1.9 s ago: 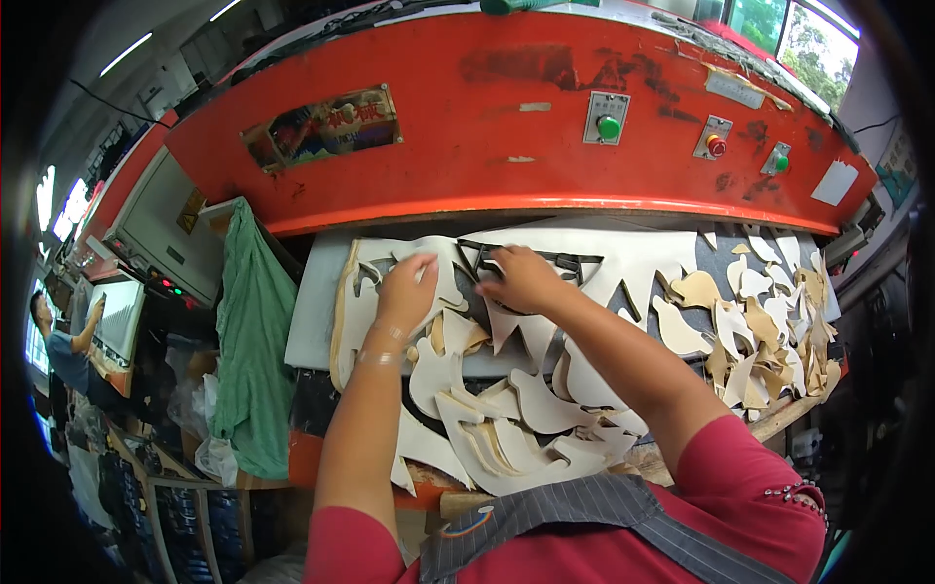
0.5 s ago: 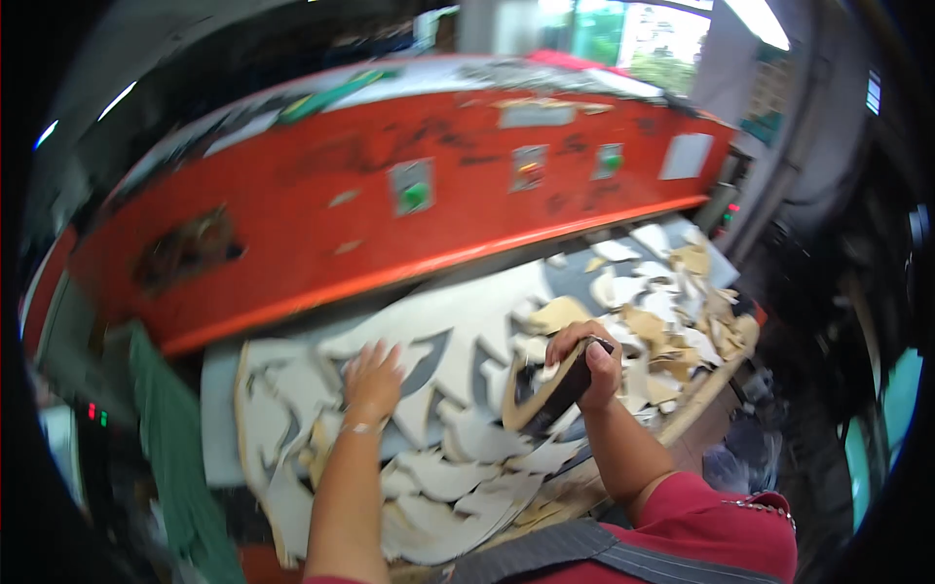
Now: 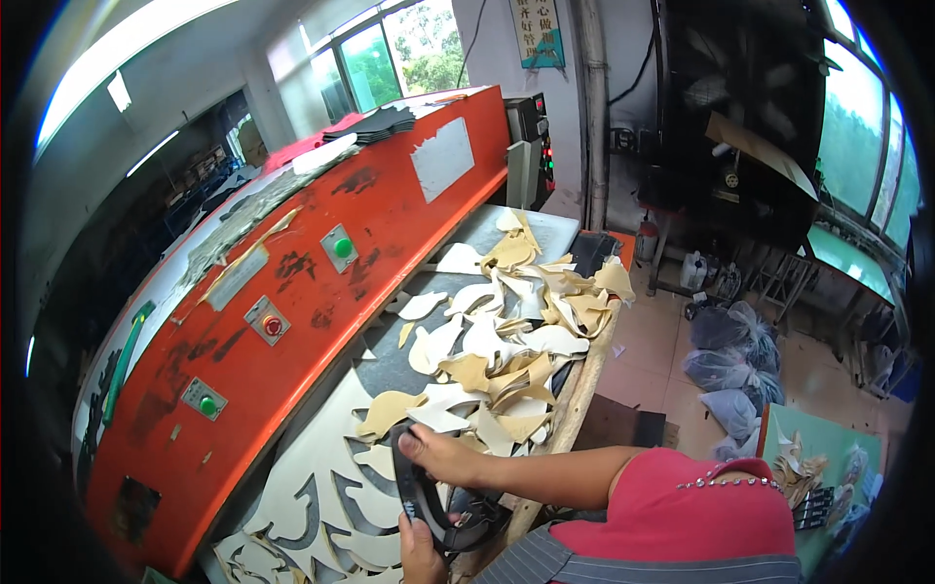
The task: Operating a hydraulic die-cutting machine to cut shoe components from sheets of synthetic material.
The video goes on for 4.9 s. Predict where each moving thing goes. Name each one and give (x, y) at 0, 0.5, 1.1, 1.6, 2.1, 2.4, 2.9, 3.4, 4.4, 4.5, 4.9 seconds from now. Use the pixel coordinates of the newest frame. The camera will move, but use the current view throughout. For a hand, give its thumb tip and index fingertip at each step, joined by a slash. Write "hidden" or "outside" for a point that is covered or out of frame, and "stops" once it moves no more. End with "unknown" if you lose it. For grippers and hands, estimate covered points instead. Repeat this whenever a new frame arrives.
black curved steel cutting die: (435, 493) (445, 516) (465, 502) (475, 449) (497, 408) (462, 457) (471, 473) (455, 457) (302, 478) stops
curved white cut shoe piece stack: hidden hidden (467, 522) (482, 557) outside outside outside stops
left hand: (438, 532)/(431, 513) (511, 543)/(479, 525) (493, 523)/(504, 518) (470, 554)/(471, 547) outside unknown
right hand: (399, 445)/(401, 451) (491, 541)/(430, 496) (503, 528)/(442, 508) (492, 490)/(457, 472) (498, 435)/(483, 423) (455, 462)/(452, 444) (441, 460)/(417, 485) (437, 429)/(390, 426) (344, 457)/(318, 428) stops

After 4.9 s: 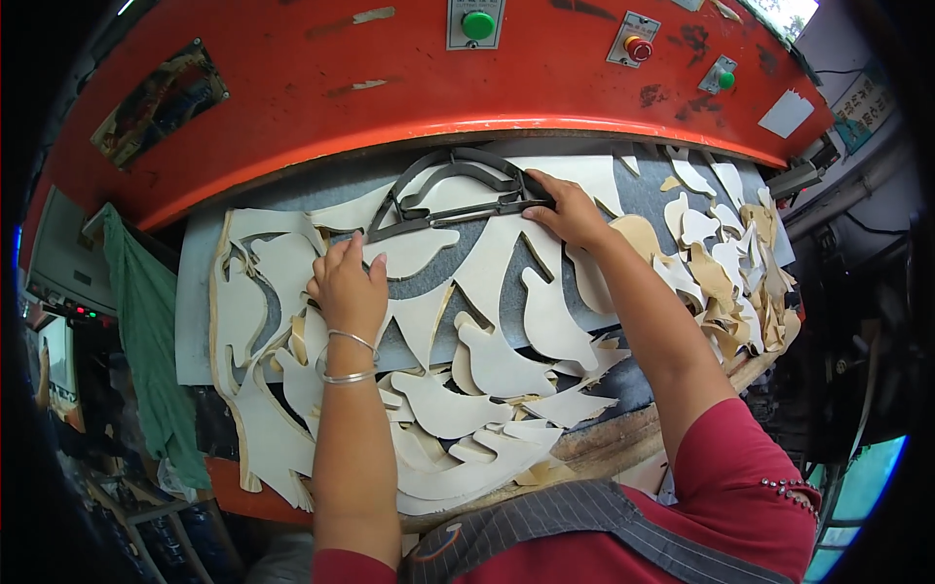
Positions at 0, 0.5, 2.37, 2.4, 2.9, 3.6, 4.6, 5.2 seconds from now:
black curved steel cutting die: (457, 193) (453, 215) (454, 219) (454, 218) hidden hidden (460, 257) (449, 267)
sliding press table with grey cutting board: (501, 328) (501, 328) (501, 328) (501, 328) (501, 328) (510, 290) (515, 306) (515, 306)
left hand: (379, 263)/(358, 240) (371, 276)/(363, 271) (364, 277)/(357, 272) (362, 278)/(354, 272) (619, 196)/(582, 198) (496, 486)/(485, 473) (373, 251)/(371, 232) (378, 242)/(372, 219)
right hand: (527, 214)/(529, 172) (537, 226)/(533, 188) (551, 229)/(546, 200) (549, 229)/(545, 196) (812, 158)/(808, 151) (558, 457)/(553, 438) (462, 294)/(410, 247) (482, 286)/(434, 252)

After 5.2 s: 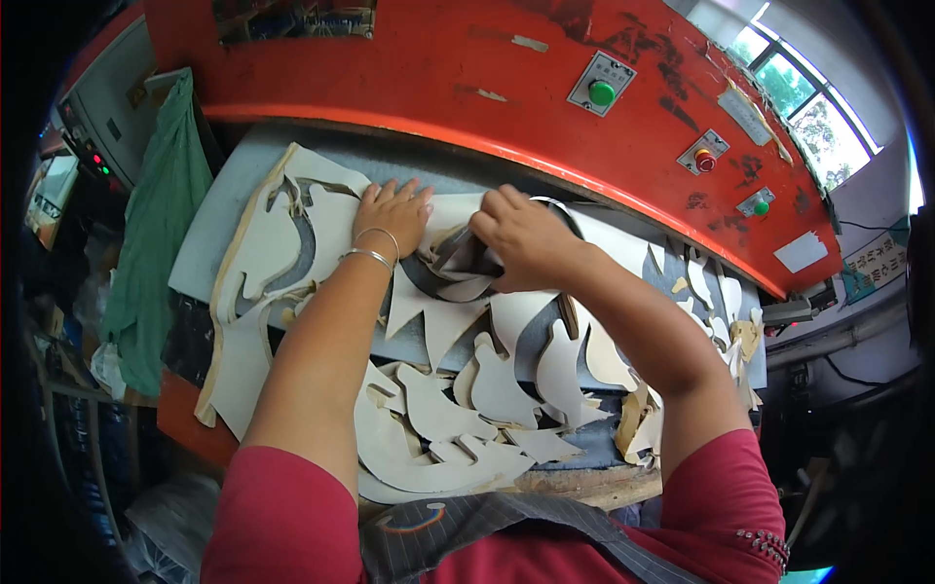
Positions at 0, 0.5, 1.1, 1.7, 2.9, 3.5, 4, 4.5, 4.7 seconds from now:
black curved steel cutting die: (489, 251) (704, 377) (644, 459) (627, 462) (643, 464) (629, 481) (681, 432) (615, 435) (608, 440)
curved white cut shoe piece stack: (494, 241) (698, 381) hidden hidden (671, 477) (686, 490) (662, 504) outside (595, 535)
left hand: (426, 209)/(427, 188) (428, 206)/(426, 184) (615, 515)/(641, 439) (640, 500)/(627, 465) (655, 507)/(639, 479) (638, 505)/(643, 488) (577, 481)/(584, 503) (310, 572)/(375, 574) (355, 426)/(388, 415)
right hand: (510, 279)/(483, 233) (708, 383)/(758, 369) (689, 425)/(657, 430) (626, 498)/(634, 432) (632, 496)/(627, 437) (638, 517)/(622, 461) (663, 478)/(659, 442) (619, 451)/(630, 416) (600, 447)/(609, 419)

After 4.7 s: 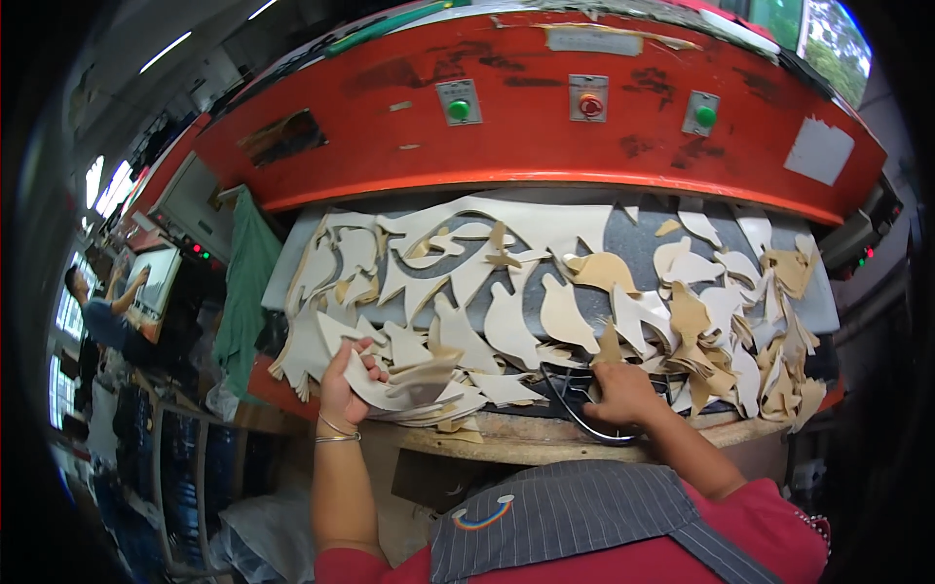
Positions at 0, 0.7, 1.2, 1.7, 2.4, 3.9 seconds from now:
black curved steel cutting die: (602, 401) (598, 407) (636, 422) (674, 389) (565, 242) (569, 240)
layered white synthetic sheet with cutouts: (438, 270) (456, 269) (464, 258) (488, 261) (474, 259) (474, 259)
curved white cut shoe piece stack: (383, 384) (406, 320) stops
left hand: (335, 345)/(360, 344) (594, 251)/(592, 240) (583, 253)/(595, 244) (595, 286)/(613, 265) (555, 290)/(543, 272) (552, 291)/(547, 271)
right hand: (588, 407)/(604, 380) (579, 415)/(597, 389) (617, 440)/(630, 395) (683, 418)/(673, 361) (571, 254)/(553, 218) (608, 270)/(618, 247)

